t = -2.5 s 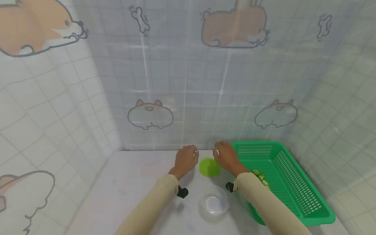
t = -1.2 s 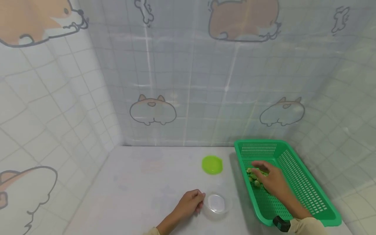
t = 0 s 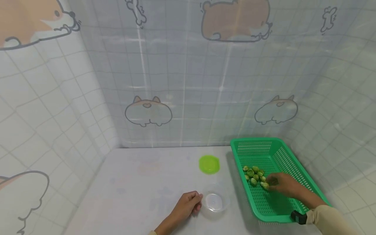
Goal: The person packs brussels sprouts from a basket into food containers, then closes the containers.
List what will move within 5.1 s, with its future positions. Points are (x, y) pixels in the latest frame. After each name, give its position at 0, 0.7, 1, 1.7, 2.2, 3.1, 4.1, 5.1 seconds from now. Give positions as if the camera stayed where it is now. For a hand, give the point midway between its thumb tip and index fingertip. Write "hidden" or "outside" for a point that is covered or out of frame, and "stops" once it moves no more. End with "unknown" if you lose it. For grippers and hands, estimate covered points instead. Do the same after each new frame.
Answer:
pale green brussels sprout: (265, 186) (264, 185) (264, 186) (265, 181) (262, 177) (233, 180) (210, 195) (209, 198)
right hand: (263, 187) (262, 187) (263, 187) (263, 183) (260, 178) (230, 182) (206, 197) (204, 200)

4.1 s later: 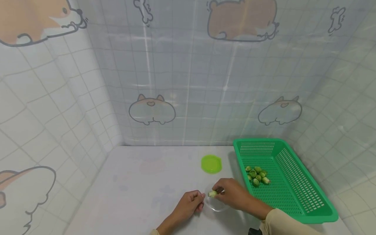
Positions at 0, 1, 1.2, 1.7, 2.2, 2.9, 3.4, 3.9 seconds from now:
right hand: (209, 197) (207, 199) (206, 199) (207, 197) (214, 190) (234, 178) (248, 173) (254, 179)

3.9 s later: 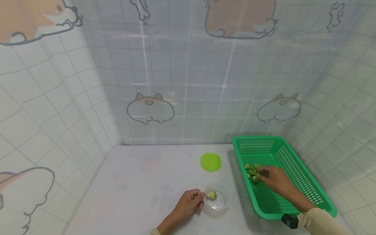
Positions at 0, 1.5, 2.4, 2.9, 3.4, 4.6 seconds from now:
round green brussels sprout: (256, 180) (254, 179) (253, 178) (253, 178) (254, 176) (249, 175)

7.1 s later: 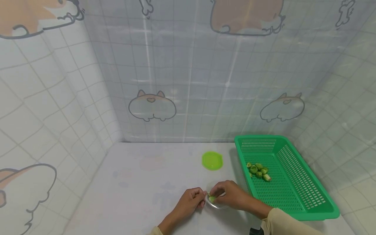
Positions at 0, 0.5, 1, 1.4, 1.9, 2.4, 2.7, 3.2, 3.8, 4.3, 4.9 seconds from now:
right hand: (207, 200) (205, 201) (206, 202) (206, 202) (208, 199) (213, 191) (217, 185) (227, 177) (239, 169) (246, 168) (246, 171)

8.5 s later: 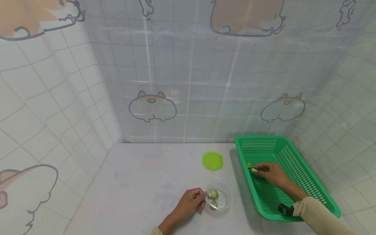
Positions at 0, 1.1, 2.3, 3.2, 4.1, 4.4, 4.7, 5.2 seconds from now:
small green brussels sprout: (254, 170) (254, 167) (241, 172) (227, 182) (220, 197) (220, 201) stops
right hand: (250, 172) (252, 168) (239, 173) (224, 182) (215, 199) (214, 203) (214, 206) (214, 206)

